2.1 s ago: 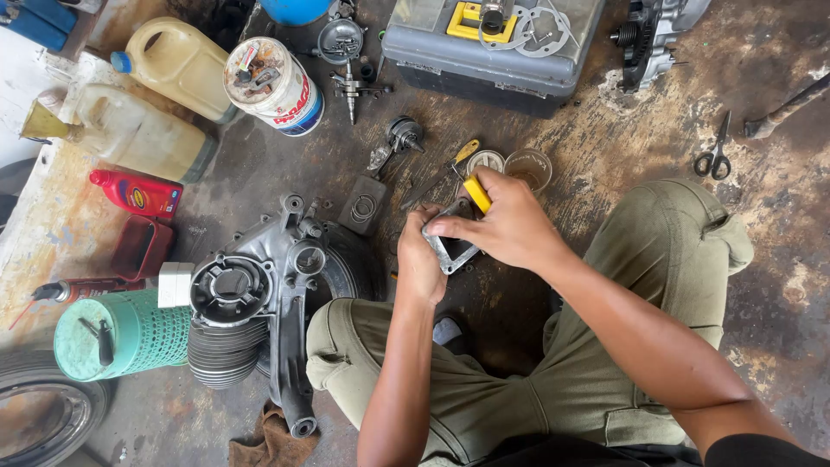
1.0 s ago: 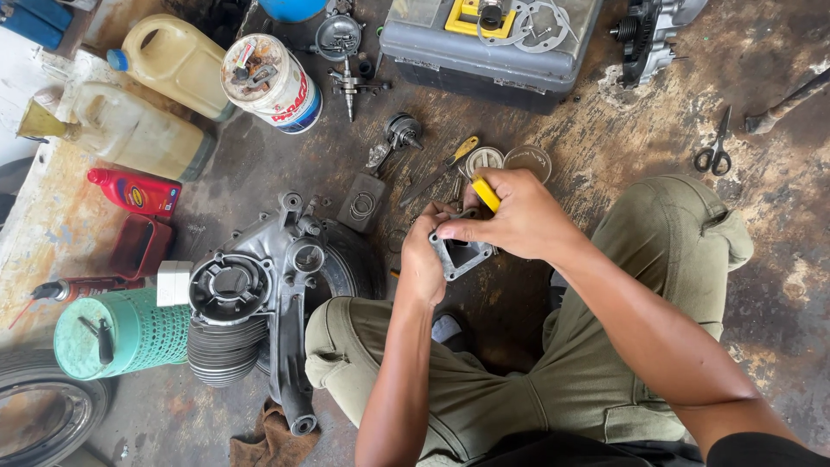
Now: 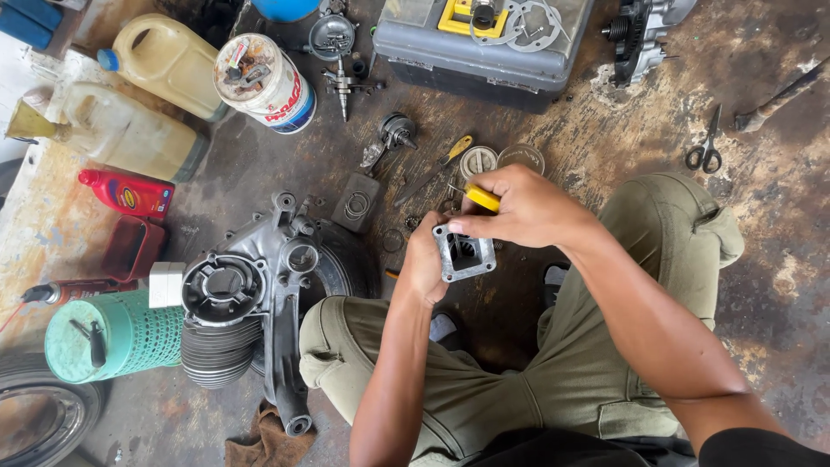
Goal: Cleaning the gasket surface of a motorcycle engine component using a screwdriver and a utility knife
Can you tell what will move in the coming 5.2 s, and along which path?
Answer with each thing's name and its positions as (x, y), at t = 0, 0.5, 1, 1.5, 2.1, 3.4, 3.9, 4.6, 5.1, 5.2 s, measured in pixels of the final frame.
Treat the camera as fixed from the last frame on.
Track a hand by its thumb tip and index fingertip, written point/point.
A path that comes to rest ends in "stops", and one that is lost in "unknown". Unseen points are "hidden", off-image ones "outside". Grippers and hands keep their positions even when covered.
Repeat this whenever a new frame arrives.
square-flanged metal intake manifold: (464, 250) (467, 256) (471, 255) (446, 228) (455, 228) (440, 221) (421, 216) (418, 223) stops
yellow utility knife: (484, 198) (489, 207) (481, 207) (492, 190) (483, 184) (519, 161) (489, 202) (477, 207) (482, 207) (482, 213)
left hand: (444, 220)/(453, 227) (448, 225)/(454, 231) (447, 215)/(464, 225) (409, 189)/(453, 204) (425, 198)/(440, 203) (410, 199)/(434, 187) (380, 202)/(414, 176) (371, 212)/(412, 182) (378, 218)/(417, 184) (374, 219)/(413, 184)
right hand: (459, 228)/(477, 227) (465, 231)/(481, 233) (454, 231)/(471, 231) (466, 209)/(463, 212) (451, 200)/(471, 212) (497, 169)/(482, 166) (447, 235)/(439, 176) (440, 211)/(430, 204) (448, 206)/(431, 199) (444, 217)/(427, 200)

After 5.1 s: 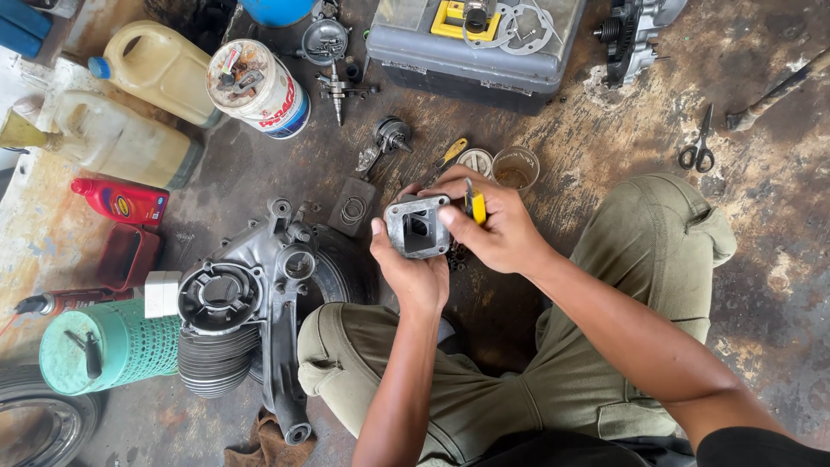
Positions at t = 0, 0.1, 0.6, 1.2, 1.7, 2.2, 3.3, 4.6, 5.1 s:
square-flanged metal intake manifold: (418, 227) (416, 228) (419, 228) (420, 227) (417, 226) (413, 220) (394, 221) stops
yellow utility knife: (477, 209) (477, 215) (481, 212) (480, 204) (480, 208) (500, 184) (456, 219) stops
left hand: (373, 222)/(411, 186) (369, 222)/(408, 187) (373, 222)/(411, 186) (373, 220)/(416, 185) (367, 219)/(408, 185) (362, 215)/(399, 180) (355, 211)/(379, 186) stops
right hand: (443, 209)/(426, 201) (439, 220)/(422, 203) (444, 214)/(429, 206) (446, 205)/(434, 209) (444, 216)/(428, 201) (484, 166)/(467, 154) (435, 219)/(450, 214) stops

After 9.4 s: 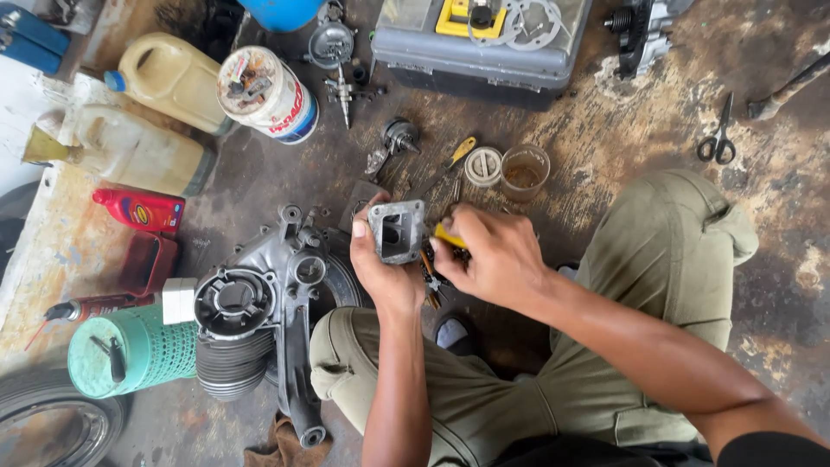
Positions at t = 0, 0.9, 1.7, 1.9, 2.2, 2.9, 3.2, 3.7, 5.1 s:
square-flanged metal intake manifold: (397, 231) (402, 232) (402, 232) (402, 232) (398, 229) (407, 242) (410, 241) (422, 249) (417, 228)
yellow utility knife: (454, 237) (459, 231) (464, 226) (464, 219) (462, 228) (492, 204) (480, 216) (491, 226) (471, 204)
left hand: (356, 223)/(382, 193) (359, 222)/(382, 193) (362, 222)/(385, 194) (362, 222)/(384, 193) (358, 223)/(381, 191) (355, 227)/(400, 197) (364, 231)/(402, 198) (379, 249)/(419, 198) (366, 215)/(412, 189)
right hand: (437, 236)/(452, 230) (442, 236)/(460, 231) (444, 231)/(464, 218) (445, 222)/(462, 212) (444, 231)/(456, 221) (477, 198)/(467, 190) (443, 255)/(444, 206) (459, 252)/(453, 225) (442, 212)/(438, 206)

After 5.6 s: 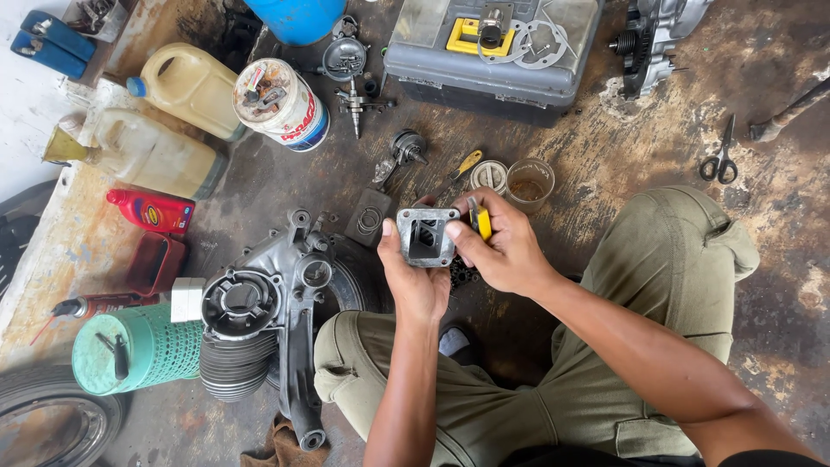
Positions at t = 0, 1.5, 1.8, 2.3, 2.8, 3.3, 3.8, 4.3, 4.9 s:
square-flanged metal intake manifold: (428, 237) (433, 232) (425, 230) (419, 225) (400, 232) (404, 236) stops
yellow utility knife: (482, 222) (486, 215) (479, 223) (492, 216) (473, 244) (464, 242) (464, 248) (465, 245) (489, 220)
left hand: (379, 224)/(422, 201) (385, 218)/(428, 195) (379, 218)/(424, 195) (371, 221)/(412, 188) (336, 232)/(385, 199) (348, 234)/(379, 210) stops
right hand: (455, 228)/(453, 217) (458, 218)/(466, 219) (445, 242)/(455, 217) (470, 220)/(460, 203) (457, 251)/(468, 236) (448, 244)/(466, 241) (447, 247)/(464, 250) (450, 249)/(466, 247) (470, 223)/(478, 212)

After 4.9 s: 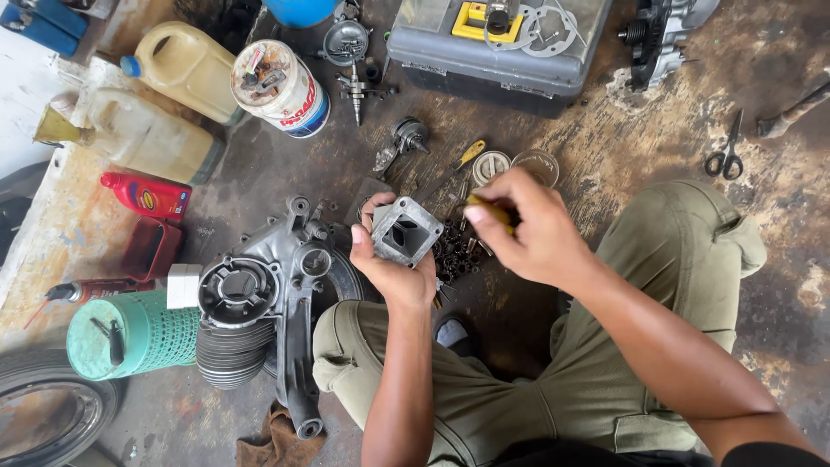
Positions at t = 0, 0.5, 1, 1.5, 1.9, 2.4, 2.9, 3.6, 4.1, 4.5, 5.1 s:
square-flanged metal intake manifold: (406, 232) (412, 222) (427, 224) stops
left hand: (349, 226)/(383, 199) (357, 201)/(399, 190) (385, 197)/(416, 198) stops
right hand: (473, 214)/(482, 203) (464, 225)/(466, 206) (461, 233)/(480, 234) (460, 234)/(485, 239) (459, 234)/(482, 239) (460, 226)/(481, 237) (459, 230)/(479, 240) (459, 234)/(478, 243) (460, 231)/(479, 238) (461, 234)/(478, 238) (463, 240)/(481, 243)

